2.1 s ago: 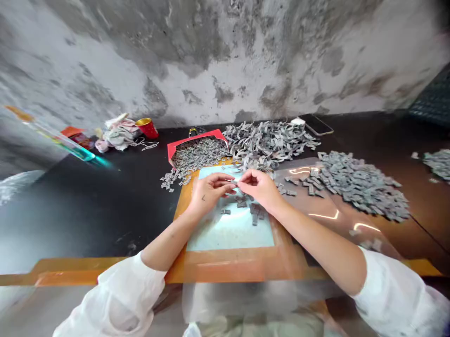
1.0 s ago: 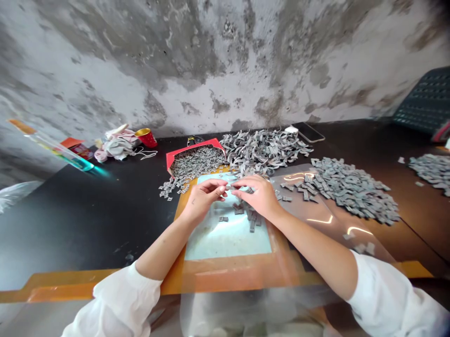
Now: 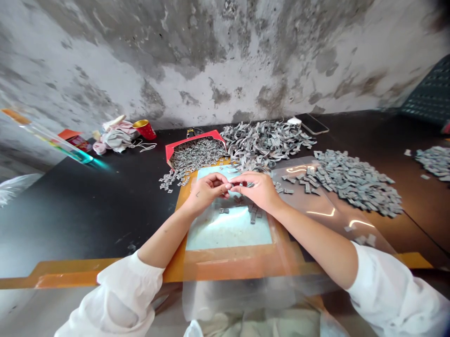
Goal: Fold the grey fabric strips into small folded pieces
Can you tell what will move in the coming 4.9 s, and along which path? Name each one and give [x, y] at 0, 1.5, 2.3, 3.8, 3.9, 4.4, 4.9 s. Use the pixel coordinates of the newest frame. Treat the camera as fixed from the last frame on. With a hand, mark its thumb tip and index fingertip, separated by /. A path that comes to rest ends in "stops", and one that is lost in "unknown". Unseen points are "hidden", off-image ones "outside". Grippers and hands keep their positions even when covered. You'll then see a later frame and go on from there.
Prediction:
right hand: [233, 189]/[229, 183] [237, 184]/[236, 173] [234, 184]/[234, 178] [234, 181]/[232, 179] stops

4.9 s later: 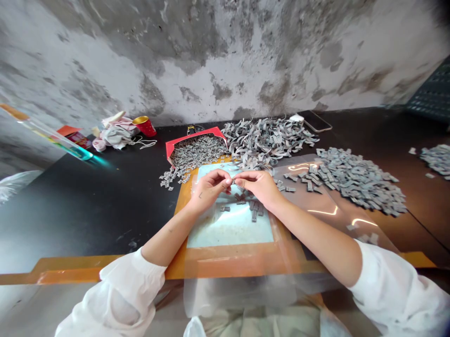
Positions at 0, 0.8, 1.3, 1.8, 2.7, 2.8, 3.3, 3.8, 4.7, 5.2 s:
right hand: [234, 182]/[232, 179] [236, 181]/[232, 180] [235, 181]/[233, 180] [236, 180]/[232, 179] [237, 179]/[233, 177] [237, 180]/[233, 177] [237, 180]/[232, 178] [236, 178]/[233, 170] [235, 185]/[241, 172] [240, 181]/[251, 175]

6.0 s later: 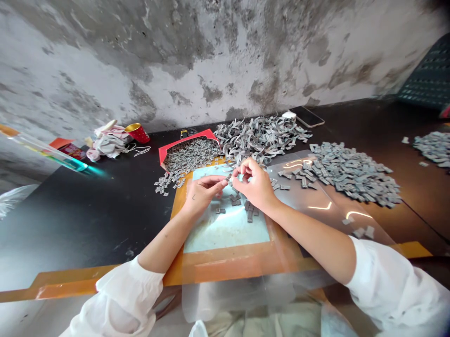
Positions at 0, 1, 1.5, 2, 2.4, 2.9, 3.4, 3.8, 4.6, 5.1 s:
grey fabric strip with small buckle: [229, 180] [228, 179] [226, 186] [235, 190] hidden hidden hidden hidden hidden hidden
grey fabric strip: hidden hidden hidden hidden hidden [244, 167] [233, 173] [225, 181] [226, 183] [227, 184]
small grey buckle: hidden hidden hidden hidden hidden [183, 178] [203, 170] [222, 181] [224, 183] [225, 184]
left hand: [228, 183]/[226, 181] [228, 183]/[227, 182] [226, 188]/[225, 187] [232, 193]/[235, 189] [178, 180]/[170, 177] [183, 179]/[182, 180] [203, 172]/[203, 169] [223, 182]/[224, 179] [226, 189]/[223, 183] [226, 186]/[223, 181]
right hand: [234, 179]/[244, 176] [231, 180]/[229, 179] [227, 187]/[228, 187] [239, 187]/[241, 186] [257, 174]/[247, 162] [247, 169]/[243, 165] [238, 173]/[235, 171] [229, 183]/[224, 179] [227, 185]/[228, 182] [228, 184]/[230, 184]

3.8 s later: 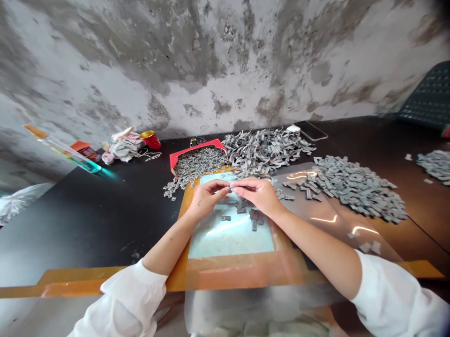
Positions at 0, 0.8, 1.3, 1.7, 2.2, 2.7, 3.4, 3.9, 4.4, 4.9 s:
left hand: [230, 189]/[231, 187] [233, 196]/[229, 190] [233, 193]/[230, 188] [237, 200]/[233, 191] [236, 198]/[232, 194] [236, 199]/[232, 194] [229, 191]/[231, 181] [225, 187]/[221, 180] [226, 190]/[225, 192] [228, 190]/[227, 193]
right hand: [236, 190]/[232, 187] [234, 192]/[235, 189] [236, 192]/[237, 192] [235, 195]/[236, 195] [235, 194]/[236, 195] [234, 195]/[236, 195] [233, 194]/[231, 192] [232, 195]/[231, 191] [230, 197]/[230, 194] [229, 199]/[228, 197]

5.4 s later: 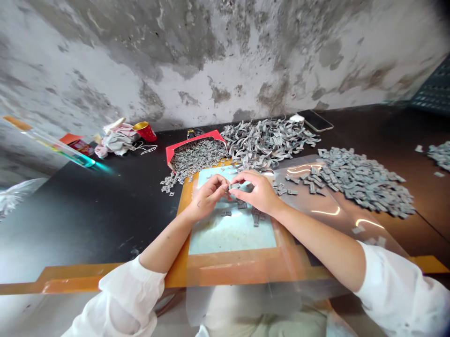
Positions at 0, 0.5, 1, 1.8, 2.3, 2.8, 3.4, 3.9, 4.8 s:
right hand: [232, 190]/[231, 186] [230, 192]/[230, 189] [231, 190]/[232, 188] [232, 190]/[229, 183] [234, 187]/[239, 173] [232, 185]/[242, 180] [231, 184]/[233, 195] [232, 185]/[234, 188] [233, 184]/[234, 189]

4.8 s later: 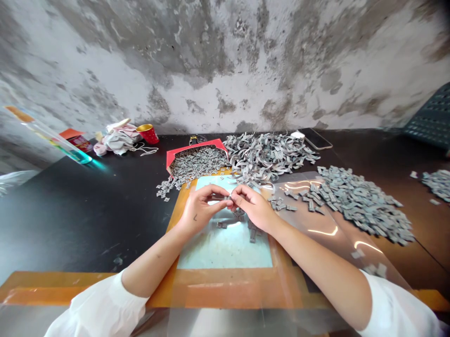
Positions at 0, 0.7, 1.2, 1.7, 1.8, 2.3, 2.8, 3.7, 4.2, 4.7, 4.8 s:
left hand: [232, 203]/[228, 195] [232, 198]/[222, 190] [226, 194]/[227, 195] [231, 199]/[227, 200] [231, 199]/[227, 200] [234, 200]/[230, 201] [230, 193]/[226, 193] [230, 197]/[232, 194] stops
right hand: [232, 196]/[233, 201] [231, 201]/[226, 198] [234, 196]/[229, 194] [232, 198]/[229, 197] [232, 198]/[229, 196] [232, 198]/[231, 199] [237, 194]/[244, 182] [234, 198]/[248, 191] [235, 198]/[249, 193] [235, 198]/[250, 198] [235, 199]/[250, 199]

